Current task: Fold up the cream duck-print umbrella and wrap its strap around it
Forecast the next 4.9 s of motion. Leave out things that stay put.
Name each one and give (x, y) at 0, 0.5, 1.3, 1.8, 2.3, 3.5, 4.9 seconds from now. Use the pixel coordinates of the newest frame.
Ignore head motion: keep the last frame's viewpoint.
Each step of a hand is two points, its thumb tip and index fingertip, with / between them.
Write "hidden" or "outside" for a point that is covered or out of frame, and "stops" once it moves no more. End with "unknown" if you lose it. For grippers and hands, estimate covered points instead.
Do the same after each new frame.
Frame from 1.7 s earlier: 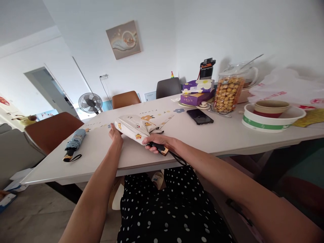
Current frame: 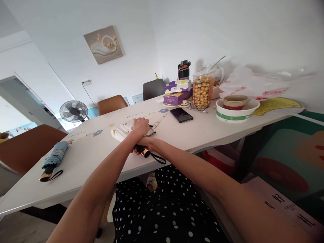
cream duck-print folding umbrella: (127, 132) (137, 127) (123, 129) (124, 131) (128, 129) stops
left hand: (148, 127)/(149, 126) (127, 115)/(129, 114) (100, 134)/(97, 134) (102, 146)/(100, 147) (111, 152)/(107, 145) (111, 150)/(109, 147) (110, 146)/(112, 141)
right hand: (124, 142)/(128, 145) (126, 146)/(129, 147) (129, 130)/(130, 140) (128, 137)/(130, 140) (131, 135)/(134, 137) stops

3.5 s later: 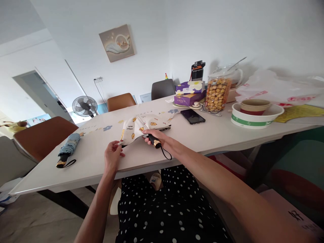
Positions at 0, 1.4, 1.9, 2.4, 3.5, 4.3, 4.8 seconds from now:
cream duck-print folding umbrella: (140, 127) (140, 126) (140, 126) (140, 127) (133, 130) (138, 123) (139, 121)

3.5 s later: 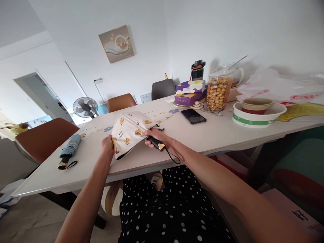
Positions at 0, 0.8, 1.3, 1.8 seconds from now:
cream duck-print folding umbrella: (134, 130) (139, 123) (140, 121) (141, 121)
right hand: (142, 135)/(147, 137) (144, 127)/(147, 128) (145, 125)/(148, 127) (143, 128)/(145, 132)

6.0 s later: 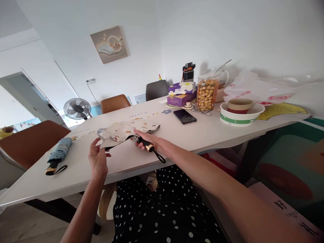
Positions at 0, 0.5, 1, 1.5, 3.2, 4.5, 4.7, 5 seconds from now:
cream duck-print folding umbrella: (127, 133) (126, 133) (127, 134) (125, 133) (133, 129) (136, 119) stops
left hand: (104, 147)/(100, 138) (103, 154)/(100, 144) (111, 155)/(115, 154) (89, 133)/(91, 134) (129, 122)/(127, 122) (125, 106)/(128, 109) unknown
right hand: (133, 130)/(135, 140) (132, 134)/(135, 140) (133, 137)/(138, 140) (132, 147)/(137, 146) (133, 149)/(136, 150) (130, 131)/(132, 130) stops

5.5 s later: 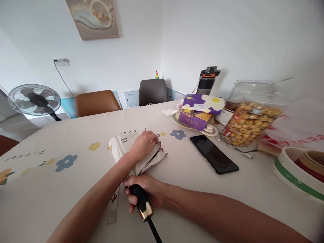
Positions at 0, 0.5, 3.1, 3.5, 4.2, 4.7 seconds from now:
cream duck-print folding umbrella: (131, 154) (133, 152) (118, 143) (130, 145) stops
left hand: (152, 141)/(158, 143) (113, 136)/(115, 131) (105, 141)/(99, 135) (110, 144)/(110, 145) (113, 144)/(112, 148) (119, 151)/(117, 151)
right hand: (125, 183)/(127, 190) (127, 176)/(128, 182) (130, 158)/(133, 171) (132, 156)/(135, 163) (133, 153)/(136, 159) (132, 154)/(135, 169)

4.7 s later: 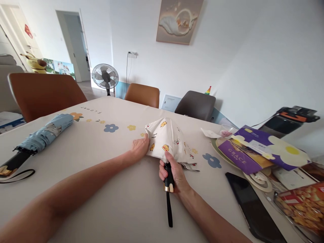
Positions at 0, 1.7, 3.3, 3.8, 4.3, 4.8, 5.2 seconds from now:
right hand: (166, 151)/(163, 165) (158, 155)/(154, 165) (163, 151)/(162, 156) (162, 151)/(162, 156) (169, 147)/(165, 155) (170, 147)/(168, 155) (161, 156)/(162, 165)

